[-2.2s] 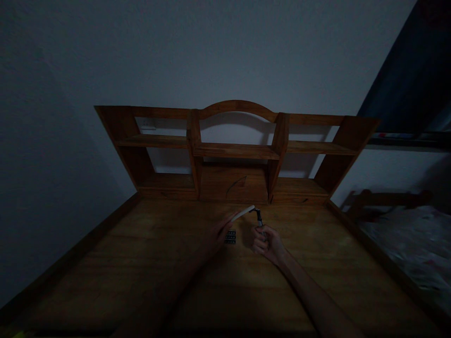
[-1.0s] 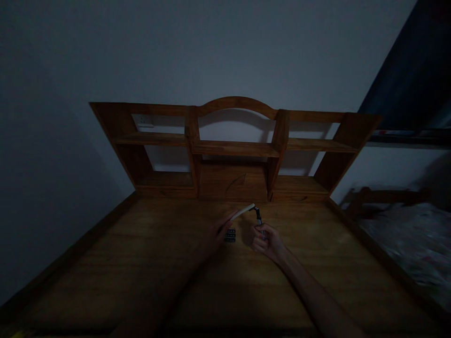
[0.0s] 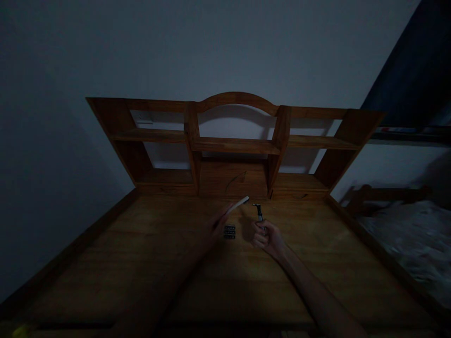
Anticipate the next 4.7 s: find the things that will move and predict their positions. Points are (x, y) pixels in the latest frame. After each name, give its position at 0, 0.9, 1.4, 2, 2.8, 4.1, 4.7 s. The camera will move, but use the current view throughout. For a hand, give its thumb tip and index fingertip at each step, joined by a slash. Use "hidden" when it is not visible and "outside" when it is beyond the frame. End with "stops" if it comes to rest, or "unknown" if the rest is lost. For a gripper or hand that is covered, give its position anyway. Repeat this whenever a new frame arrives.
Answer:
white toothbrush: (236, 205) (240, 209) (241, 208) (241, 209) (240, 206) (240, 208) (243, 211)
left hand: (227, 216)/(231, 206) (231, 219)/(235, 208) (231, 219)/(235, 208) (231, 220)/(236, 208) (230, 217)/(234, 207) (230, 219)/(234, 206) (230, 222)/(235, 215)

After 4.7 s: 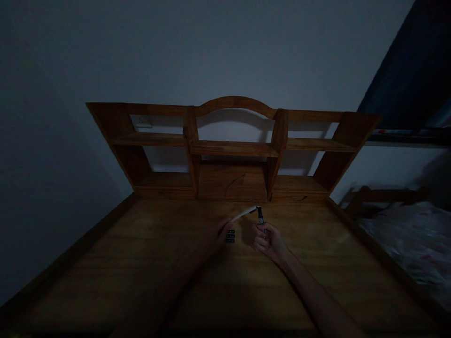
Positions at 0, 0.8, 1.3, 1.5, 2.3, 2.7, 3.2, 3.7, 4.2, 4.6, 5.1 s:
silver and black razor handle: (261, 222) (260, 223) (258, 223) (258, 224) (258, 224) (258, 223) (258, 225) (255, 225) (252, 226) (255, 225) (256, 223)
right hand: (259, 227)/(265, 236) (258, 229)/(264, 237) (257, 230)/(262, 238) (256, 230)/(262, 238) (256, 230)/(262, 238) (256, 229)/(262, 237) (258, 231)/(259, 238) (254, 227)/(255, 237) (253, 225)/(252, 235) (255, 222)/(254, 232) (256, 221)/(254, 232)

